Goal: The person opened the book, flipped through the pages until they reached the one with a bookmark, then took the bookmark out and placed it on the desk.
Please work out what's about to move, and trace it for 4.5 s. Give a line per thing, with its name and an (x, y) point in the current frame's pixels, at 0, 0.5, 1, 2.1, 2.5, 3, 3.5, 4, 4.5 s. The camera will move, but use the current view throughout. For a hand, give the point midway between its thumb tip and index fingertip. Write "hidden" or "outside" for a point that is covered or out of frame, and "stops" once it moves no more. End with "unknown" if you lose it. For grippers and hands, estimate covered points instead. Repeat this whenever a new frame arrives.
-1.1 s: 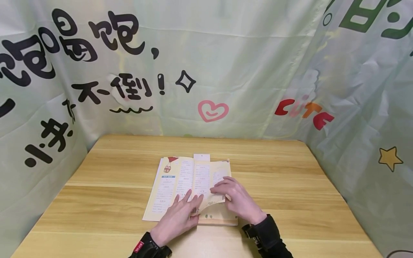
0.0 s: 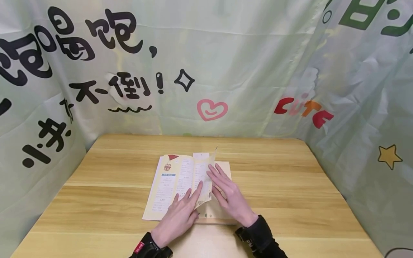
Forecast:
left hand: (202, 197) (200, 191) (193, 181) (176, 178) (183, 184) (194, 192) (198, 201) (201, 205) (203, 212)
right hand: (213, 181) (210, 173) (203, 177) (196, 190) (199, 194) (206, 197) (212, 200) (213, 201) (214, 204)

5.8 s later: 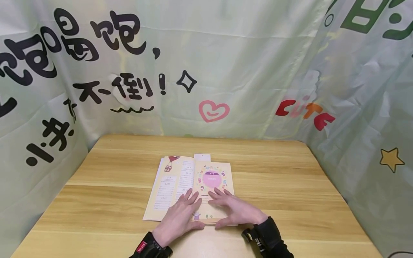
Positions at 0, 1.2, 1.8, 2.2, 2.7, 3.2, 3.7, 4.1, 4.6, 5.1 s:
left hand: (206, 215) (205, 215) (204, 213) (204, 211) (204, 208) (204, 204) (205, 195) (199, 185) (185, 178) (179, 175)
right hand: (215, 216) (216, 213) (217, 203) (223, 195) (221, 189) (219, 182) (215, 178) (206, 182) (204, 188) (203, 192)

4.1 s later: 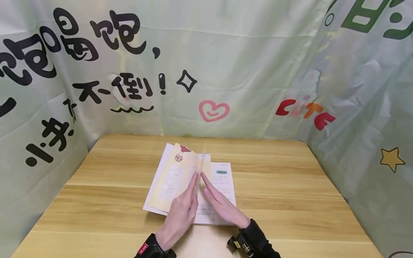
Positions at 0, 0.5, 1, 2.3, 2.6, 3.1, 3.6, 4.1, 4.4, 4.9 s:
left hand: (199, 185) (186, 178) (180, 175) (191, 188) (193, 190) (193, 193) stops
right hand: (207, 182) (204, 188) (203, 192) (200, 198) (200, 201) unknown

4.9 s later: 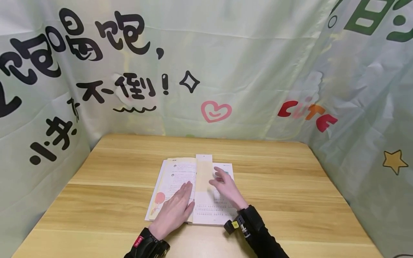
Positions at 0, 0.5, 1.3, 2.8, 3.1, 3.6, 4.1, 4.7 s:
beige and white bookmark: (204, 178) (204, 178) (205, 179) (212, 179) (220, 179) (237, 178) (248, 178) (251, 181)
right hand: (216, 174) (216, 172) (218, 173) (220, 179) (227, 179) (243, 178) (256, 178) (258, 182)

